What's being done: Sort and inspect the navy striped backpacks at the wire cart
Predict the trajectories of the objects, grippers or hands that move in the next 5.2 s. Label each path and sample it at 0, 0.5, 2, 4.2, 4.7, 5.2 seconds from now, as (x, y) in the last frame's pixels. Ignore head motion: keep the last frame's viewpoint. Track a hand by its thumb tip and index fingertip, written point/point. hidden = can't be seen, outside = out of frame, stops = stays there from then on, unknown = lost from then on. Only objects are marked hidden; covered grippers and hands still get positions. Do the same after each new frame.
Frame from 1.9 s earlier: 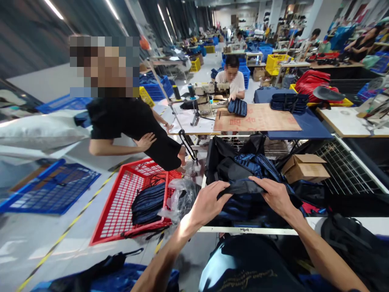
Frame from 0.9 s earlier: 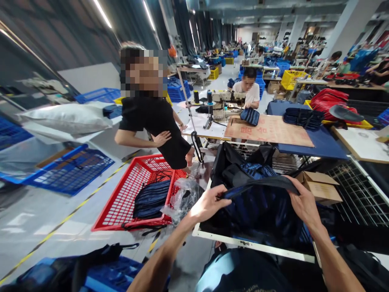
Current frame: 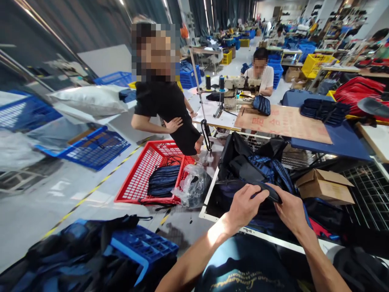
navy striped backpack: (252, 203) (254, 201) (237, 186) (218, 208) stops
navy striped backpack: (246, 170) (246, 170) (246, 170) (248, 166) (258, 163) (303, 190)
left hand: (260, 198)/(267, 197) (230, 174)/(227, 176) (259, 185)/(255, 184) unknown
right hand: (276, 197)/(265, 185) (286, 216)/(274, 206) (252, 202)/(249, 194) (247, 185)/(249, 184) (263, 172)/(264, 174) (317, 212)/(318, 217)

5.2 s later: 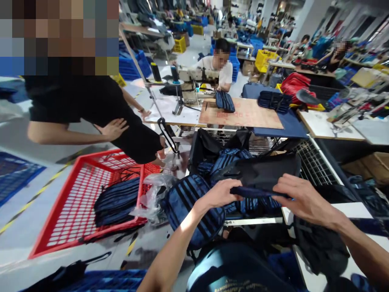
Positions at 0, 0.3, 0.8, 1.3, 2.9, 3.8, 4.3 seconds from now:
navy striped backpack: (260, 180) (276, 195) (259, 188) (260, 183) (254, 190) (268, 185) (264, 177)
left hand: (243, 198)/(242, 195) (229, 198)/(226, 194) (207, 199)/(198, 198) (190, 178)/(199, 175) (196, 168)/(199, 167) (231, 212)/(226, 198) (226, 194)/(220, 193)
right hand: (274, 194)/(276, 198) (327, 161)/(332, 164) (310, 144)/(314, 153) (300, 169)/(298, 159) (273, 166)/(269, 158) (290, 145)/(289, 143) (289, 148)/(291, 152)

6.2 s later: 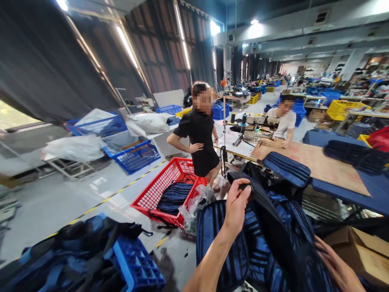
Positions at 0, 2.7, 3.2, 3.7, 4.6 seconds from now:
navy striped backpack: (283, 239) (219, 239) stops
navy striped backpack: hidden (288, 247) (292, 248) (290, 225) (306, 239)
right hand: (318, 248)/(315, 237) (273, 253)/(276, 256) (278, 250)/(282, 253) (303, 255)/(300, 256) (320, 249)/(314, 232)

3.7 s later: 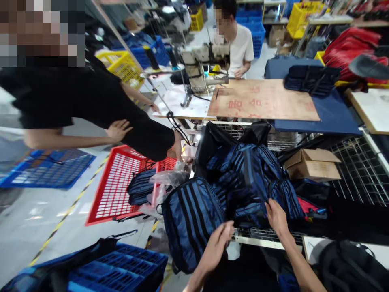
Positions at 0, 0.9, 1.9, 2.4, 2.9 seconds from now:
navy striped backpack: (254, 182) (264, 222) (243, 244) (300, 240) (295, 225)
left hand: (226, 215)/(235, 216) outside/(285, 284) (238, 229)/(234, 219) (193, 243)/(197, 230) (240, 262)/(235, 215)
right hand: (266, 205)/(264, 204) (278, 230)/(273, 205) (264, 259)/(261, 225) (341, 197)/(333, 197) (314, 225)/(307, 215)

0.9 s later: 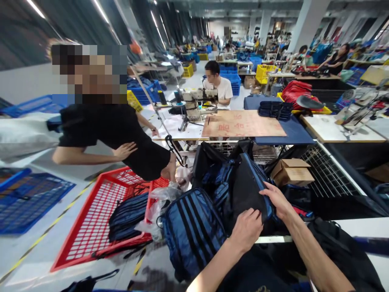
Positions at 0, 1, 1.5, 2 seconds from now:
navy striped backpack: (250, 191) (238, 202) (271, 194) (268, 188)
left hand: (269, 228)/(267, 224) (233, 175)/(230, 182) (207, 199)/(208, 195) (236, 194)/(231, 179)
right hand: (259, 192)/(255, 182) (253, 215)/(250, 199) (291, 169)/(290, 173) (273, 178)/(273, 180)

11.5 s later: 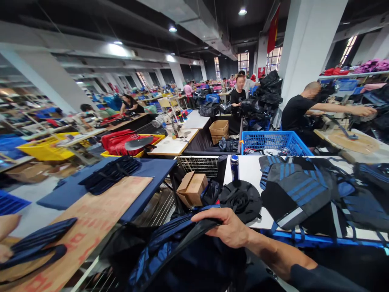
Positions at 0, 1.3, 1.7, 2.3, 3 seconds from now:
navy striped backpack: (185, 255) (147, 258) (126, 274) outside hidden
right hand: (198, 234)/(188, 220) (211, 275)/(207, 264) (201, 278)/(198, 272) outside outside

